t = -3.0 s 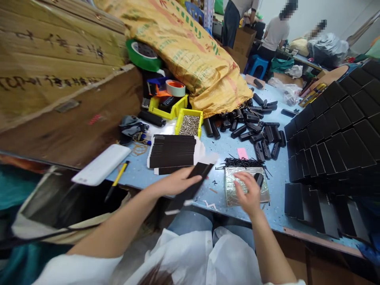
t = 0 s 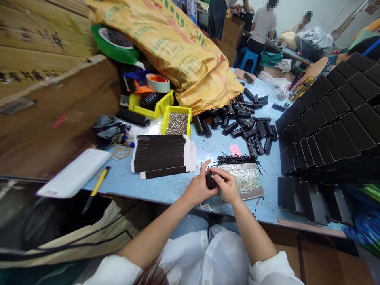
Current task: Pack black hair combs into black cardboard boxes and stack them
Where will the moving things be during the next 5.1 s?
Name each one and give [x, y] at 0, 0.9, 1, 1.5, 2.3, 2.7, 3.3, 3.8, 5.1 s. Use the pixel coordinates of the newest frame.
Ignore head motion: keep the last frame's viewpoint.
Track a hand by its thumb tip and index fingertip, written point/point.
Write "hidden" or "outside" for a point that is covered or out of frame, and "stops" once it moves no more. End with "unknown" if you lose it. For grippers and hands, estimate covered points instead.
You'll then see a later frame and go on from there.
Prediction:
black cardboard box: hidden hidden hidden hidden [167, 171] [167, 171] [167, 171] [170, 169] [217, 194]
black folding comb: [252, 148] [252, 148] [254, 146] [240, 173] [249, 172] [244, 176] [243, 177] [261, 178] [251, 184]
left hand: [217, 187]/[210, 161] [194, 138]/[191, 132] [187, 125]/[186, 122] [186, 126]/[185, 126] [229, 179]/[221, 175] [223, 184]/[217, 185] [224, 185]/[225, 191] [174, 169]/[172, 157] [223, 201]/[217, 167]
right hand: [214, 177]/[208, 171] [271, 164]/[272, 157] [256, 152]/[258, 150] [245, 178]/[247, 169] [260, 165]/[258, 165] [253, 168]/[252, 168] [251, 167]/[251, 169] [260, 170]/[260, 173] [220, 189]/[215, 177]

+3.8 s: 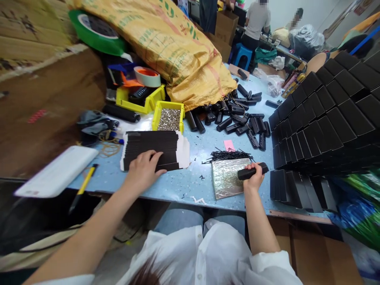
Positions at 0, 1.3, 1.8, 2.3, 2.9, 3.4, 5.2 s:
black cardboard box: [161, 166] [208, 186] [194, 191] [199, 175] [206, 173] [205, 177] hidden
black folding comb: [252, 171] [242, 176] [241, 177] [223, 176] hidden hidden hidden
black folding comb: [252, 139] [252, 139] [252, 139] [252, 139] [252, 139] [252, 139] [248, 155]
left hand: [165, 166]/[163, 155] [215, 195]/[209, 162] [192, 171]/[193, 162] [205, 181]/[199, 168] [209, 183]/[205, 161] [213, 185]/[205, 158] unknown
right hand: [252, 164]/[252, 167] [212, 183]/[207, 172] [246, 183]/[235, 178] [210, 185]/[216, 163] [220, 168]/[219, 161] [208, 175]/[203, 168] [246, 163]/[250, 155]

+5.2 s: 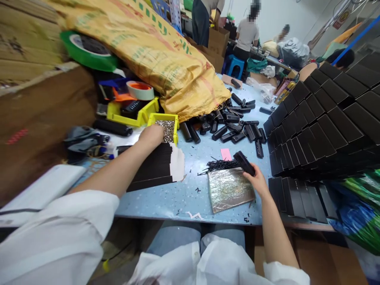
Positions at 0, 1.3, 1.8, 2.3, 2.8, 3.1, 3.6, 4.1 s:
black cardboard box: [151, 183] [151, 183] [152, 186] [196, 204] [203, 202] [190, 208] [200, 191] [203, 190]
black folding comb: [245, 164] [246, 195] [236, 193] [238, 191] [238, 191] [237, 190] [224, 193] hidden
right hand: [244, 173]/[248, 164] [239, 186]/[240, 185] [233, 183]/[235, 175] [210, 202]/[211, 202] [211, 199]/[204, 188] [243, 197]/[232, 192] [211, 203]/[216, 179] [230, 163]/[230, 158]

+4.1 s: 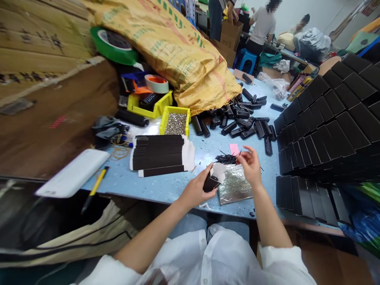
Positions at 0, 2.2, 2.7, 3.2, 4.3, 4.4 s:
black cardboard box: [212, 180] [369, 211] [343, 204] stops
black folding comb: [268, 146] [268, 146] [268, 146] [266, 149] [242, 173] [243, 173]
right hand: [239, 157]/[239, 153] [379, 208]/[378, 205] [314, 172]/[314, 165] [263, 156]/[267, 150] [257, 164]/[256, 166] [257, 165]/[257, 166]

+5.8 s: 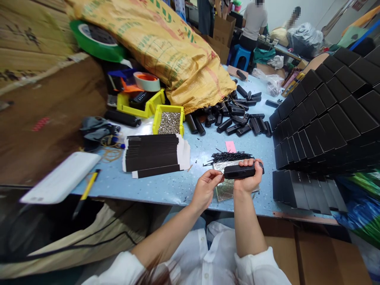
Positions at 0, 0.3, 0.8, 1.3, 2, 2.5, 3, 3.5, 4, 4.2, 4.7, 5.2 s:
black cardboard box: [158, 170] [158, 170] [158, 170] [158, 172] [193, 200] [212, 192] [200, 201] [204, 180] [190, 174] [190, 173] [205, 177] [203, 177]
black folding comb: [242, 171] [241, 171] [235, 173] [252, 175] [249, 172] [249, 172] [250, 176] [223, 178] hidden hidden hidden hidden
small metal screw: [223, 174] [222, 175] [217, 179] hidden hidden hidden hidden hidden hidden hidden hidden hidden
thin black pin: hidden hidden hidden hidden hidden hidden hidden hidden [218, 151] [226, 147] [213, 168] hidden
left hand: [222, 176]/[220, 175] [223, 177]/[216, 173] [220, 183]/[215, 180] [161, 170]/[158, 157] [200, 214]/[200, 184] [215, 210]/[214, 181] [212, 186]/[204, 163] [199, 171]/[203, 173] [200, 182]/[189, 166] [201, 180]/[193, 166] [211, 185]/[207, 164] [209, 183]/[208, 169]
right hand: [256, 163]/[256, 164] [254, 163]/[254, 164] [247, 163]/[248, 165] [250, 165]/[258, 161] [205, 205]/[209, 203] [212, 187]/[209, 173] [243, 181]/[232, 171] [211, 189]/[225, 172] [213, 143]/[216, 145] [227, 148]/[226, 147] [213, 170]/[212, 169] [216, 169]/[213, 162]

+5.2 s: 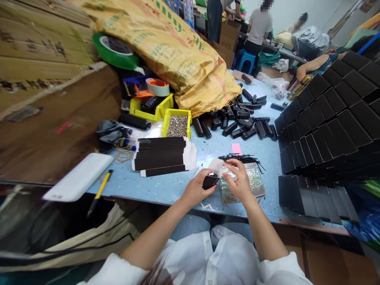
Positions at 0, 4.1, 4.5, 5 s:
black folding comb: hidden [244, 140] [246, 160] [249, 178]
left hand: [215, 186]/[214, 172] [181, 176]/[182, 174] [183, 126]/[182, 129] [227, 179]/[227, 177]
right hand: [222, 172]/[220, 165] [246, 142]/[240, 138] [250, 162]/[255, 154] [247, 178]/[248, 172]

